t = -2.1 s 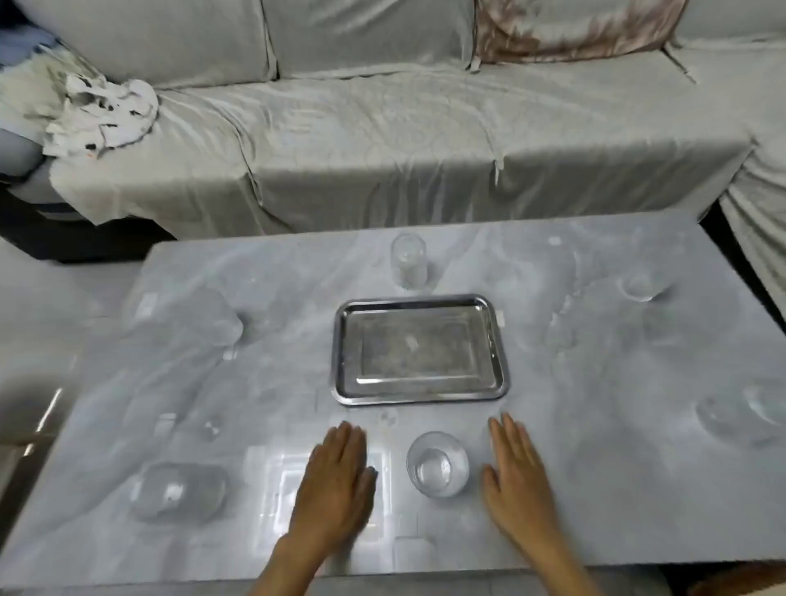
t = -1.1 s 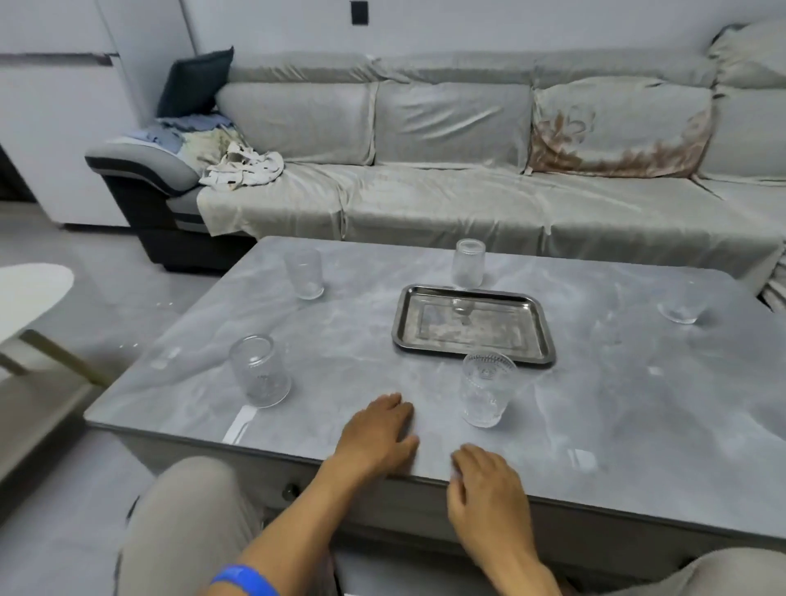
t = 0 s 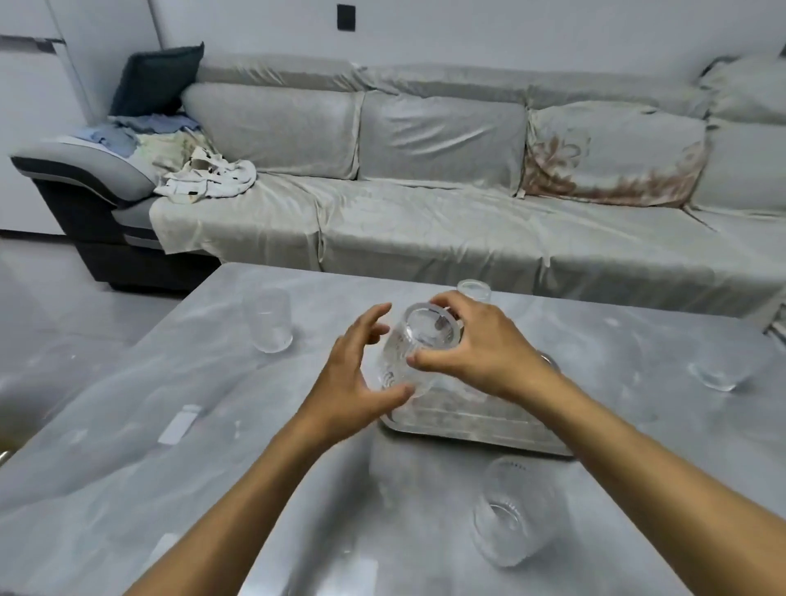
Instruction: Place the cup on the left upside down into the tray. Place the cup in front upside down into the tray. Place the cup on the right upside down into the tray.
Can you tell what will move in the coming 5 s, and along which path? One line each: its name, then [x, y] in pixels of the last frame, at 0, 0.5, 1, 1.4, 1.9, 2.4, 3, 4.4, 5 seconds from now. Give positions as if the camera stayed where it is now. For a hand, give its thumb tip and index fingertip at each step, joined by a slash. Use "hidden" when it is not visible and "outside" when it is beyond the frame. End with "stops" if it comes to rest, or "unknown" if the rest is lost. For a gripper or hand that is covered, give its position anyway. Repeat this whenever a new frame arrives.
clear ribbed glass cup: [516, 511] [516, 511] [516, 511] [520, 513] [519, 464] [484, 353] [469, 351] stops
clear ribbed glass cup: hidden hidden hidden hidden hidden hidden hidden outside [529, 352]
left hand: [401, 377]/[389, 321] [387, 394]/[395, 389] [379, 382]/[378, 365] [539, 574]/[549, 455] [510, 515]/[581, 444] [390, 395]/[391, 381] [388, 389]/[385, 370] [604, 462]/[621, 456] [385, 407]/[382, 409]
right hand: [412, 355]/[427, 310] [414, 347]/[426, 310] [453, 338]/[472, 313] [542, 461]/[536, 502] [516, 415]/[484, 425] [468, 358]/[497, 339] [455, 380]/[493, 344] [721, 455]/[772, 460] [503, 366]/[538, 349]

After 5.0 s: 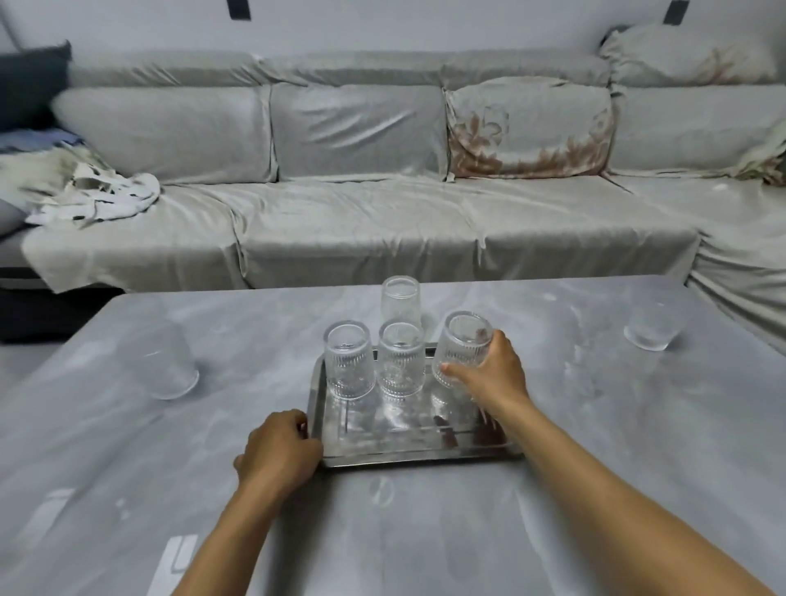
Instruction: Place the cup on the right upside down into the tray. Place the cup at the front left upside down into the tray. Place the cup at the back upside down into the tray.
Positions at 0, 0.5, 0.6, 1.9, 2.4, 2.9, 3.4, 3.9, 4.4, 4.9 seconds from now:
clear ribbed glass cup: [160, 361] [160, 361] [160, 361] [398, 381] [348, 408] stops
clear ribbed glass cup: [400, 301] [400, 301] [400, 301] [400, 301] [400, 301] [400, 301] [405, 269] [409, 392] [408, 401] [406, 402]
left hand: [310, 441]/[306, 444] [310, 450]/[316, 431] [298, 433]/[296, 410] [289, 425]/[312, 390] [294, 456]/[327, 428] [309, 385]/[327, 385] [310, 383]/[319, 379] [337, 416]/[348, 392] [344, 416]/[355, 394] [573, 465]/[577, 424]
right hand: [437, 369]/[473, 342] [434, 383]/[468, 350] [434, 400]/[462, 370] [394, 354]/[415, 352] [331, 442]/[345, 374] [399, 283]/[406, 261] [392, 271]/[406, 243] [389, 398]/[398, 351] [390, 414]/[404, 356] [594, 391]/[612, 355]

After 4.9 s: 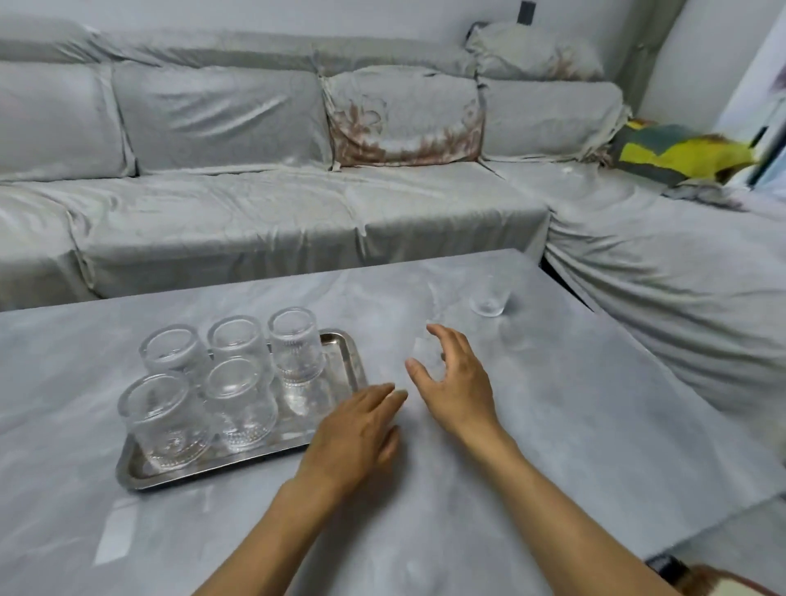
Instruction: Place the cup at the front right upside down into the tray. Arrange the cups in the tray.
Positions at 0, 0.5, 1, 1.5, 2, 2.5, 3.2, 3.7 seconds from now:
clear ribbed glass cup: [490, 291] [494, 293] [440, 330] [267, 374] [320, 365] [307, 386] stops
left hand: [394, 431]/[401, 393] [444, 412]/[439, 373] [447, 373]/[420, 357] [288, 411]/[260, 352] [130, 421]/[111, 386] [146, 462]/[140, 406] [148, 456]/[164, 363] [131, 405]/[137, 344]
right hand: [412, 361]/[429, 325] [499, 299]/[506, 261] [446, 318]/[449, 331] [268, 431]/[279, 348] [287, 388]/[325, 338] [315, 413]/[325, 344] unknown

